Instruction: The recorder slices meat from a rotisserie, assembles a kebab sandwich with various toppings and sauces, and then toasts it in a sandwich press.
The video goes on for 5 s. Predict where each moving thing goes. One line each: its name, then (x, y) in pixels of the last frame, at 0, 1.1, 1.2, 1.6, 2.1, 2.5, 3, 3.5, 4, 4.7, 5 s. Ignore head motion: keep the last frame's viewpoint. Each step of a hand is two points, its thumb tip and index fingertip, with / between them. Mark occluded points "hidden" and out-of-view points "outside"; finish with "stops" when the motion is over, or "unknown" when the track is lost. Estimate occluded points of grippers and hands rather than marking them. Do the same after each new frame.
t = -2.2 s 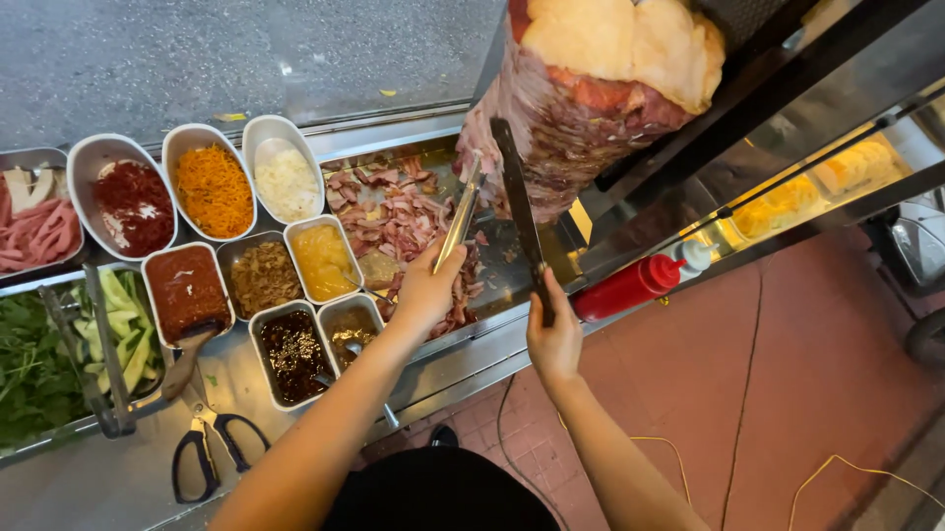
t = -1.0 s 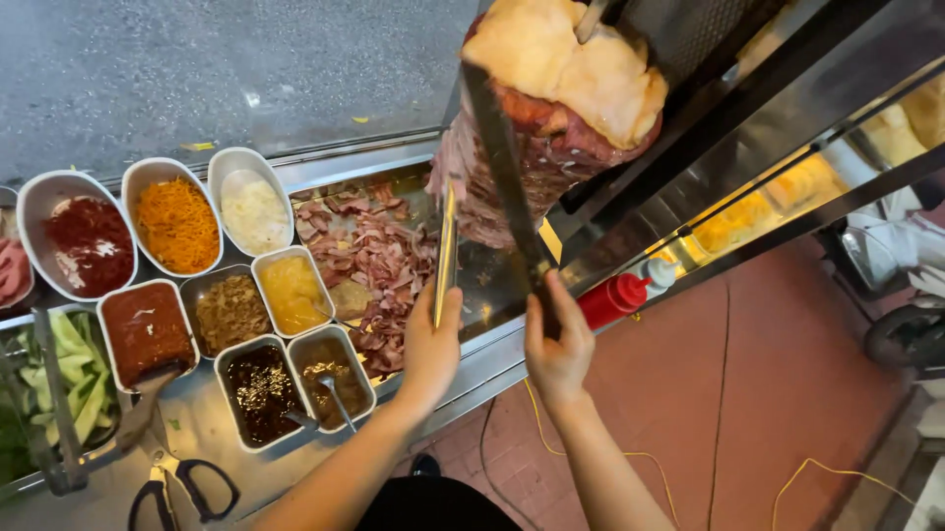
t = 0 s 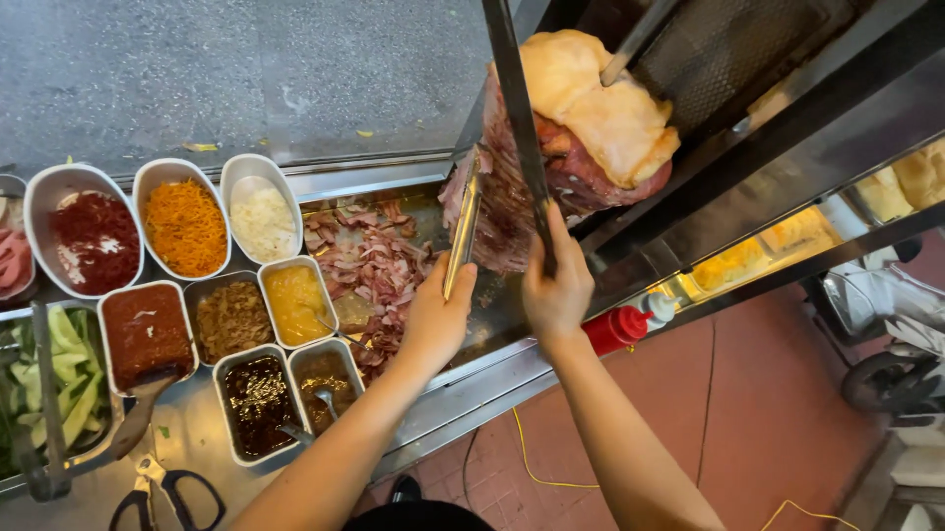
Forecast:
long carving knife with wooden handle: (520, 125) (509, 125) (504, 129) (504, 128) (508, 142) (525, 215) (529, 222) (531, 246) (521, 234) (516, 257) (514, 272)
metal meat tongs: (464, 229) (447, 219) (447, 215) (457, 214) (460, 226) (460, 223) (450, 225) (450, 248) (438, 268) (444, 289) (439, 288)
left hand: (472, 268)/(469, 268) (457, 266)/(457, 260) (456, 256)/(459, 252) (463, 258)/(467, 250) (467, 268)/(469, 258) (464, 266)/(464, 254) (450, 270)/(451, 265) (451, 284)/(453, 291) (443, 301)/(446, 304) (444, 323)/(447, 325) (438, 322)/(442, 323)
right hand: (537, 236)/(556, 204) (529, 236)/(543, 201) (529, 245)/(542, 213) (526, 240)/(538, 207) (524, 245)/(537, 212) (542, 305)/(551, 274) (538, 313)/(548, 279) (535, 321)/(545, 289) (521, 304)/(532, 275) (523, 323)/(533, 295) (514, 338)/(523, 308)

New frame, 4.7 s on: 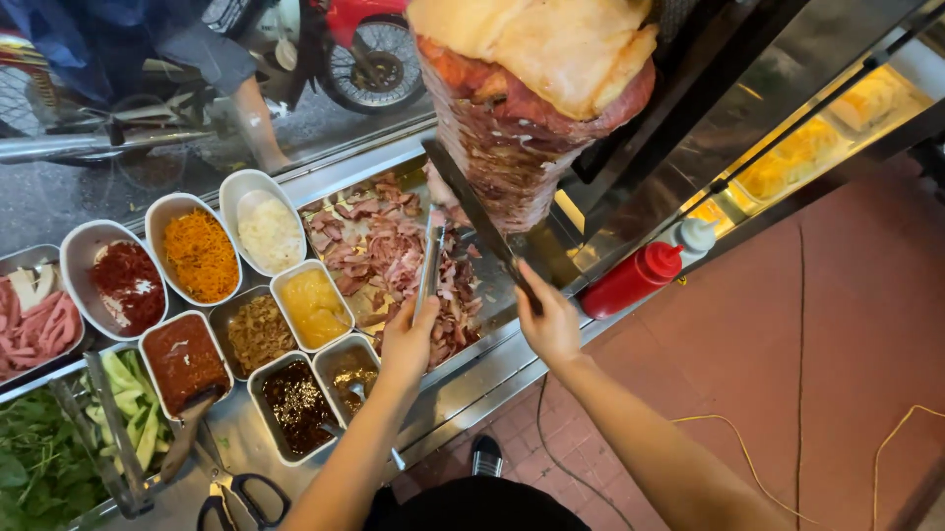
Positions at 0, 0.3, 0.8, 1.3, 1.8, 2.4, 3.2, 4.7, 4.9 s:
long carving knife with wooden handle: (481, 221) (480, 238) (476, 279) (449, 300) (446, 311) (452, 259) stops
metal meat tongs: (430, 263) (425, 262) (417, 272) (398, 315) hidden hidden hidden (408, 301) (408, 301)
sandwich roll with vegetables: hidden hidden hidden hidden hidden hidden outside (642, 351) (629, 351)
left hand: (433, 297)/(440, 298) (428, 297)/(435, 297) (418, 301)/(427, 307) (422, 341)/(428, 349) (433, 357)/(396, 338) (577, 388)/(537, 345) (539, 334)/(522, 308) (641, 353)/(624, 327) (624, 362)/(599, 319)
right hand: (516, 286)/(520, 255) (510, 303)/(514, 271) (512, 335)/(510, 303) (489, 363)/(491, 334) (482, 383)/(484, 375) (630, 404)/(621, 439) (933, 23)/outside (689, 400)/(699, 379) (659, 379)/(661, 345)

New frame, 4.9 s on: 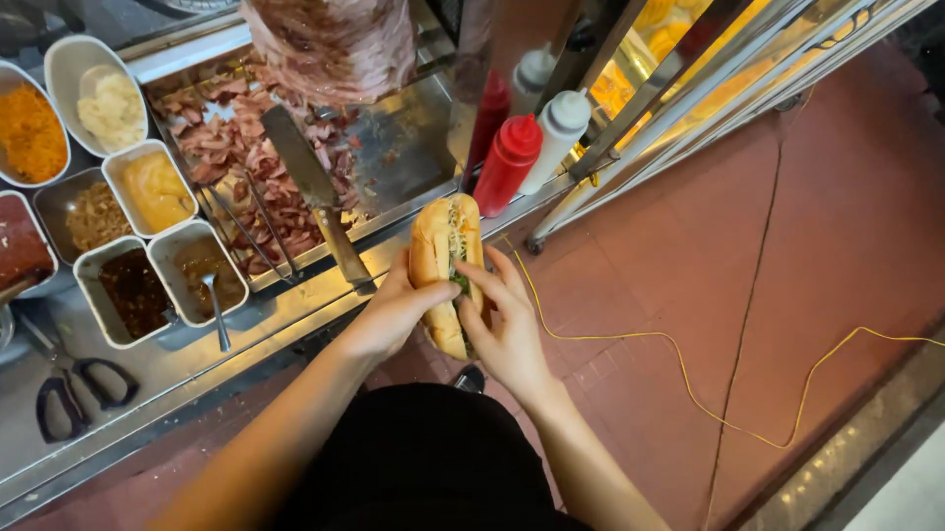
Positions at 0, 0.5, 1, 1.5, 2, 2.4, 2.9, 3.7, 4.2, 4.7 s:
sandwich roll with vegetables: (447, 273) (438, 277) (398, 289) (412, 290) (452, 248) (452, 234) (451, 243) (437, 245) stops
red squeeze bottle: (506, 165) (506, 165) (506, 165) (536, 239) (679, 234) (602, 228) (515, 144) (455, 166) (442, 160) (464, 155)
left hand: (451, 287)/(439, 241) (396, 290)/(420, 260) (368, 292)/(385, 262) (409, 292)/(407, 252) (438, 244)/(435, 198) (441, 234)/(432, 184) (439, 248)/(427, 191) (424, 250)/(410, 198) stops
right hand: (464, 301)/(460, 263) (479, 281)/(474, 236) (538, 185)/(482, 187) (567, 224)/(541, 222) (613, 258)/(662, 219) (602, 253)/(648, 216) (549, 157)/(579, 129) (524, 190)/(572, 149) (530, 198)/(578, 154) (562, 186)/(606, 153)

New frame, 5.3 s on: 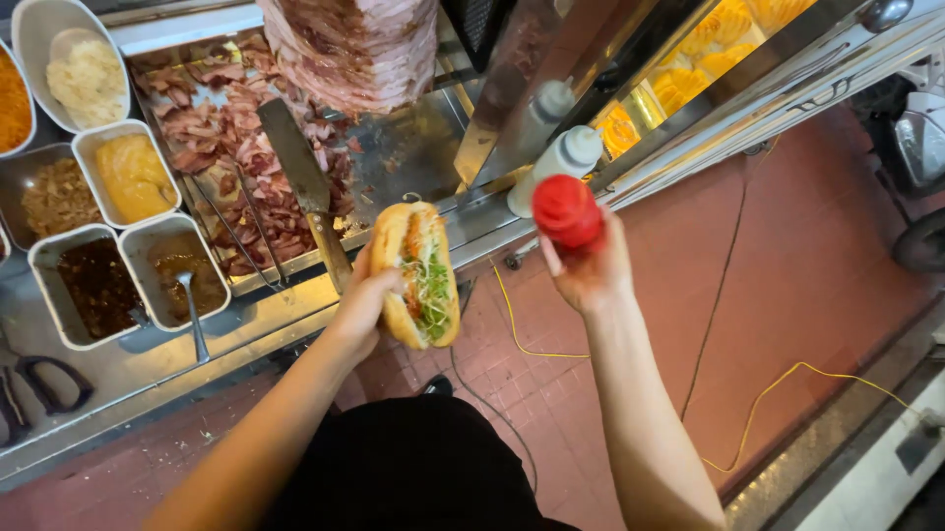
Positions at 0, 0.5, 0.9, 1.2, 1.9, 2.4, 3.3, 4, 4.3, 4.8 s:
long carving knife with wooden handle: (307, 192) (307, 192) (307, 192) (307, 192) (307, 192) (307, 192) (307, 192) (307, 192) (292, 231) (325, 238)
sandwich roll with vegetables: (415, 274) (382, 284) (381, 282) (389, 268) (399, 263) (403, 262) (349, 299) (201, 343) (163, 338) (108, 304)
red squeeze bottle: (569, 214) (510, 193) (513, 225) stops
white squeeze bottle: (561, 162) (561, 162) (559, 149) (622, 203) (619, 259) (530, 263) (586, 215) (576, 189) stops
left hand: (401, 285)/(393, 234) (359, 297)/(362, 256) (361, 297)/(365, 253) (370, 284)/(368, 234) (371, 285)/(375, 223) (383, 286)/(365, 221) (324, 324)/(317, 272) (170, 380)/(163, 324) (125, 370)/(125, 311) (62, 334)/(82, 276)
right hand: (610, 202)/(590, 193) (521, 193)/(492, 201) (549, 141)/(536, 147) (653, 198)/(617, 178) (565, 255)/(584, 220) (509, 256)/(540, 218) (586, 194)/(543, 209) (425, 301)/(421, 295) (322, 297)/(341, 262) (360, 294)/(366, 262)

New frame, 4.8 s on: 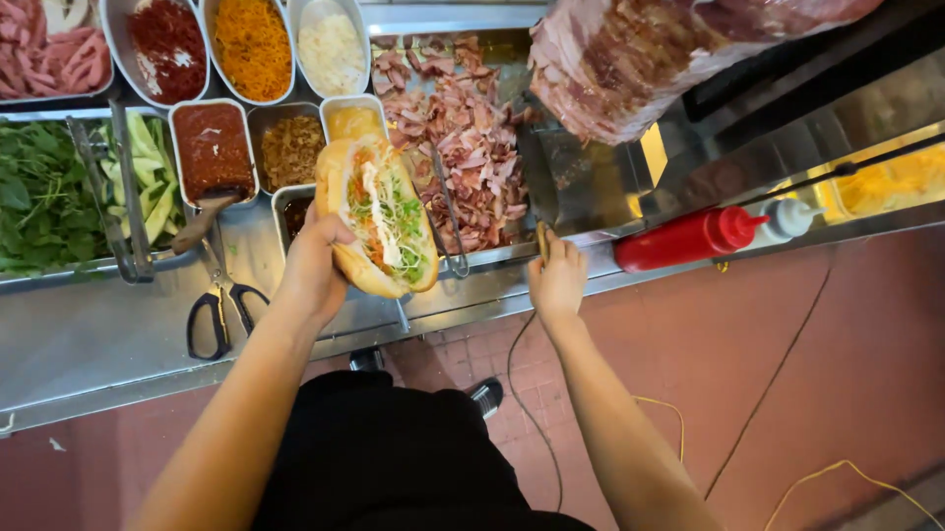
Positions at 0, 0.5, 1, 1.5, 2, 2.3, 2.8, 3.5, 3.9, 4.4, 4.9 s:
long carving knife with wooden handle: (540, 199) (554, 185) stops
metal meat tongs: (443, 207) (441, 182) (490, 219) (521, 220) (507, 228) (520, 228) (530, 225) (501, 211) (532, 230) (529, 206) (494, 217)
sandwich roll with vegetables: (376, 217) (366, 206) (395, 207) (431, 213) (411, 210) (419, 207) (449, 183) (447, 184) (432, 182) (432, 184) (436, 170)
portion of sliced meat: hidden hidden hidden hidden hidden hidden (490, 131) (449, 144) (429, 150) (427, 155) (423, 131)
portion of sliced meat: hidden hidden hidden hidden hidden hidden hidden hidden hidden (498, 153) (445, 188)
left hand: (348, 235)/(351, 185) (337, 224)/(338, 170) (367, 225)/(372, 174) (404, 226)/(411, 178) (385, 225)/(389, 175) (393, 222)/(399, 174) (432, 203)/(430, 157) (428, 212)/(423, 150) (410, 212)/(402, 152) (410, 208)/(407, 153) (410, 205)/(403, 138)
right hand: (540, 259)/(553, 230) (453, 235)/(461, 225) (510, 263)/(521, 233) (525, 261)/(543, 239) (516, 264)/(537, 239) (525, 267)/(537, 247) (546, 278)/(555, 249) (511, 267)/(529, 238) (538, 266)/(559, 244) (540, 255)/(552, 233) (507, 276)/(529, 241)

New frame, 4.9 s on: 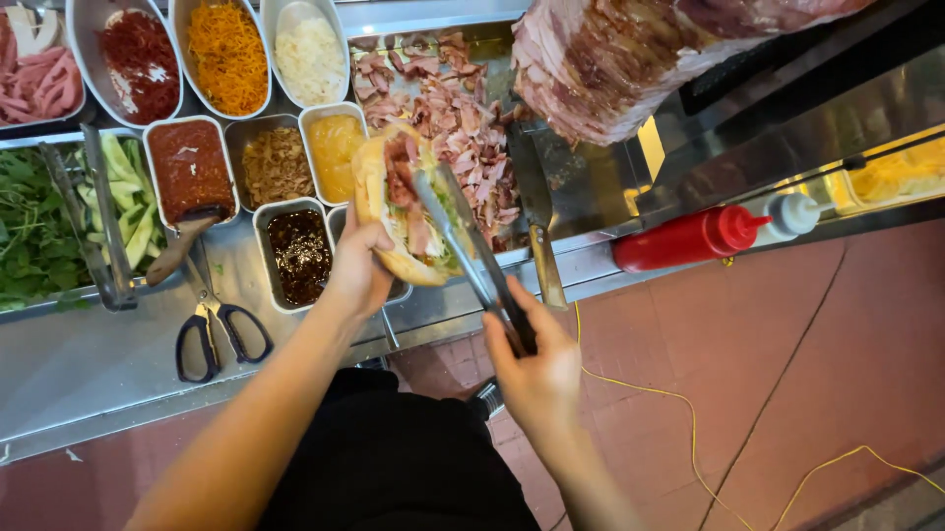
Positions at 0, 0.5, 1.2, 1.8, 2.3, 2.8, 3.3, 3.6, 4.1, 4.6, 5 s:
metal meat tongs: (472, 258) (458, 249) (514, 238) (480, 311) (469, 311) (518, 265) (522, 239) (505, 237) (509, 269) (469, 318) (465, 414)
sandwich roll with vegetables: (413, 204) (423, 224) (411, 228) (417, 217) (408, 211) (390, 211) (404, 219) (408, 226) (404, 220) (361, 255) (301, 452)
portion of sliced meat: (399, 165) (413, 199) (405, 201) (412, 187) (397, 182) (383, 183) (397, 189) (402, 196) (395, 191) (343, 220) (260, 420)
portion of sliced meat: (421, 229) (432, 251) (417, 253) (417, 237) (402, 231) (390, 243) (403, 248) (408, 254) (405, 247) (375, 281) (329, 483)
left hand: (387, 243)/(380, 172) (398, 262)/(394, 189) (385, 257)/(385, 203) (391, 245)/(392, 184) (381, 240)/(382, 181) (357, 226)/(378, 183) (370, 229)/(396, 189) (374, 234)/(397, 194) (373, 237)/(383, 182) (281, 249)/(334, 205) (156, 529)/(271, 389)
right hand: (487, 318)/(510, 281) (474, 301)/(489, 267) (525, 275)/(534, 253) (496, 361)/(513, 319) (488, 362)/(498, 328) (528, 312)/(543, 285) (534, 273)/(540, 251) (524, 273)/(531, 249) (526, 328)/(533, 299) (489, 393)/(509, 343) (502, 509)/(513, 431)

